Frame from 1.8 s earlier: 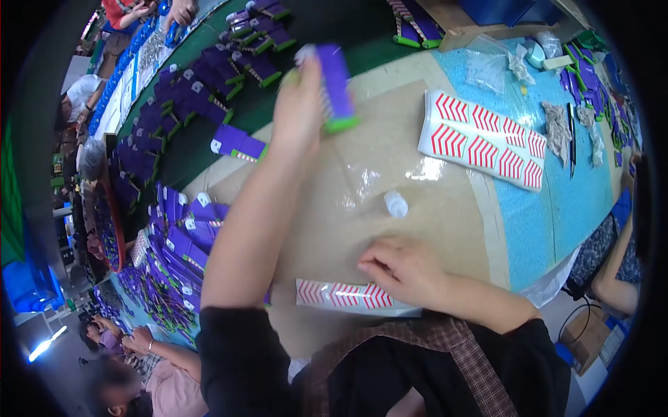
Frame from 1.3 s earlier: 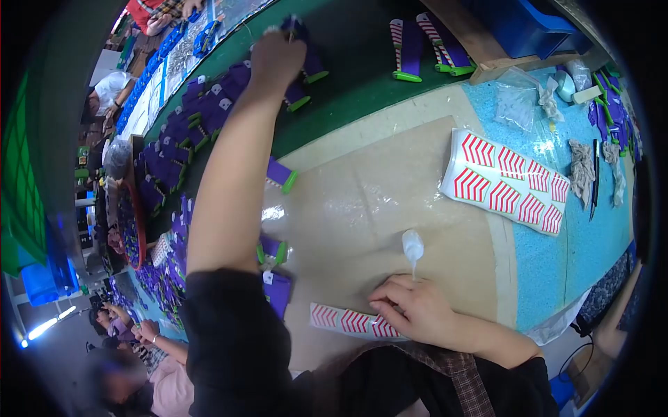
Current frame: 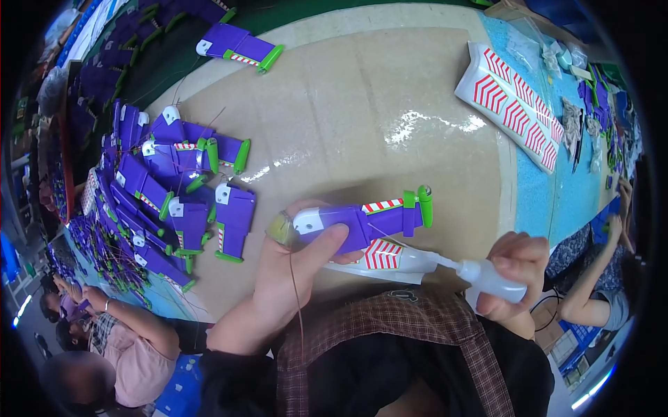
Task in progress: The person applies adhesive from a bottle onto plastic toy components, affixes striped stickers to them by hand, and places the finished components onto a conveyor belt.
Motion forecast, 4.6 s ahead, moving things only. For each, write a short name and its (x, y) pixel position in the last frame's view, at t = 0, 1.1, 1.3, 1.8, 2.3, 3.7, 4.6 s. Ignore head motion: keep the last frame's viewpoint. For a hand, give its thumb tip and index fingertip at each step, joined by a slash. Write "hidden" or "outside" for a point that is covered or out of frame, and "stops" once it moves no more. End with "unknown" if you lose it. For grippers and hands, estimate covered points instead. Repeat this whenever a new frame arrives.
purple toy wing: (360, 222) (377, 227) (380, 228) (386, 246) (347, 225) (397, 286) (376, 26)
clear glue bottle: (491, 279) (495, 217) (455, 155) (451, 151) stops
narrow sticker backing strip: (378, 262) (378, 262) (378, 262) (378, 262) (362, 261) (388, 263) (388, 263)
red chevron sticker: (383, 255) (383, 255) (383, 255) (379, 254) (375, 253) (402, 259) hidden
left hand: (339, 228)/(337, 209) (357, 239)/(359, 225) (360, 224)/(362, 212) (380, 242)/(377, 226) (332, 229)/(318, 207) (389, 267)/(390, 250) outside/(388, 18)
right hand: (468, 314)/(494, 258) (473, 241)/(496, 204) (456, 181)/(479, 151) (402, 274)/(408, 233) (399, 264)/(397, 240) (459, 243)/(461, 213) (402, 211)/(402, 207)

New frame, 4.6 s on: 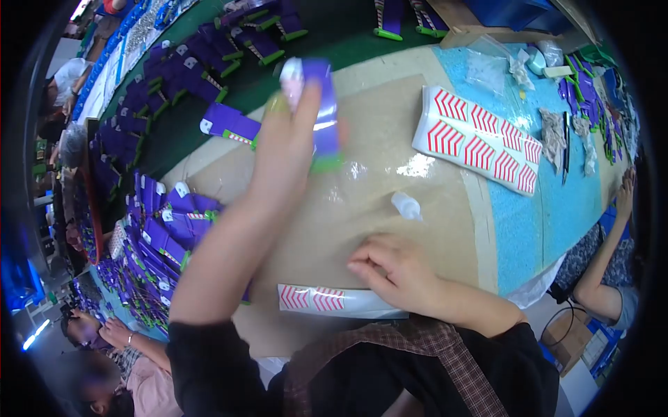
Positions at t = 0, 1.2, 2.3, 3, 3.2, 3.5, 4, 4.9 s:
purple toy wing: hidden (337, 284) (333, 275) (339, 281) (343, 288) (344, 297) (300, 272) (315, 269)
clear glue bottle: (407, 205) (411, 202) (435, 325) (370, 207) stops
narrow sticker backing strip: (342, 302) (342, 302) (342, 302) (342, 302) (342, 302) (341, 304) (340, 305) (359, 300)
left hand: (313, 81)/(329, 98) (303, 278)/(306, 264) (318, 284)/(310, 270) (323, 278)/(323, 268) (330, 281)/(335, 274) (340, 297)/(339, 281) (289, 278)/(280, 263) (301, 280)/(293, 260)
right hand: (360, 263)/(362, 259) (404, 221)/(414, 191) (415, 358)/(435, 314) (416, 246)/(436, 219) (386, 303)/(386, 270) (362, 319)/(356, 289) (353, 309)/(338, 295) (558, 141)/(561, 131)

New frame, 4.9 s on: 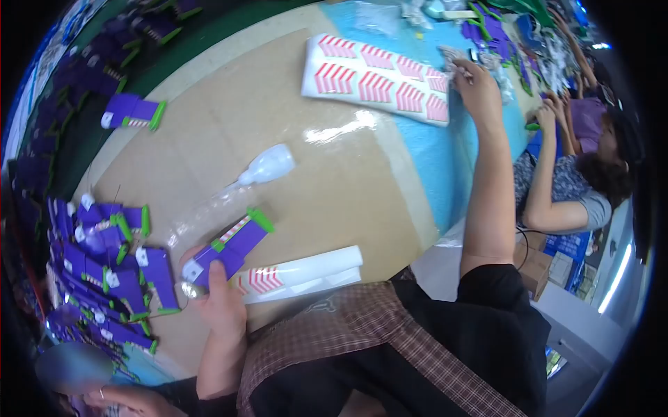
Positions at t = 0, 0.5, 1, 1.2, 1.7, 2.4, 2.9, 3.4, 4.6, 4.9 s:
purple toy wing: (228, 248) (195, 260) (207, 255) (205, 257) (207, 253) (268, 293) (248, 292) (219, 261) (165, 24) outside
crumpled rag: (454, 63) (240, 248) (419, 186) stops
narrow sticker backing strip: (297, 275) (297, 275) (297, 275) (290, 277) (278, 281) stops
red chevron sticker: (265, 279) (265, 279) (265, 279) (259, 277) (259, 284) (309, 280) (291, 263) (273, 263) hidden hidden
left hand: (216, 264)/(203, 245) (214, 257)/(204, 242) (208, 257)/(201, 242) (203, 261)/(196, 246) (207, 260)/(199, 244) (313, 308)/(304, 273) (262, 275)/(273, 262) (231, 263)/(225, 228) outside (202, 83)/(185, 71)
right hand: (464, 70)/(467, 61) (263, 271)/(240, 259) (320, 258)/(303, 234) (278, 279)/(258, 261) (282, 284)/(270, 279) (315, 266)/(316, 257) (320, 270)/(312, 233) (289, 297)/(273, 261) (299, 221)/(299, 211) (302, 191)/(313, 162)

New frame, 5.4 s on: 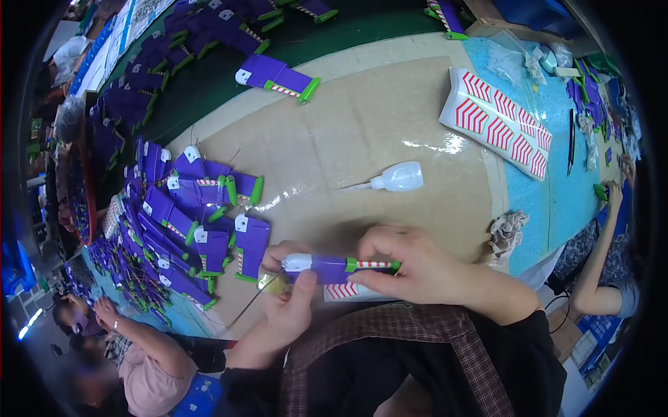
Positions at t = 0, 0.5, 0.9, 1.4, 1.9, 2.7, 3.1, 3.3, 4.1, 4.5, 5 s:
purple toy wing: (336, 268) (304, 260) (360, 246) (371, 257) (371, 243) (372, 255) (381, 279) (322, 260) (351, 284) (376, 313) (369, 298)
clear glue bottle: (400, 177) (400, 177) (476, 254) (480, 292) (480, 295) (415, 172) stops
red chevron sticker: (342, 291) (342, 291) (342, 291) (342, 291) (342, 291) (342, 291) (342, 291) (342, 291) (366, 293) (381, 294) (371, 271)
left hand: (315, 271)/(303, 258) (275, 264)/(267, 247) (341, 255)/(336, 236) (351, 264)/(346, 243) (350, 267)/(349, 259) (354, 247)/(361, 242) (380, 279)/(377, 260) (309, 264)/(298, 245) (349, 282)/(347, 260) (379, 319)/(380, 287) (359, 281)/(360, 263)
right hand: (356, 287)/(368, 260) (390, 230)/(388, 206) (458, 269)/(470, 227) (457, 325)/(480, 278) (460, 332)/(482, 282) (427, 253)/(445, 205) (399, 302)/(396, 269) (372, 285)/(374, 247) (390, 293)/(385, 290) (388, 283)/(386, 279) (392, 290)/(398, 256)

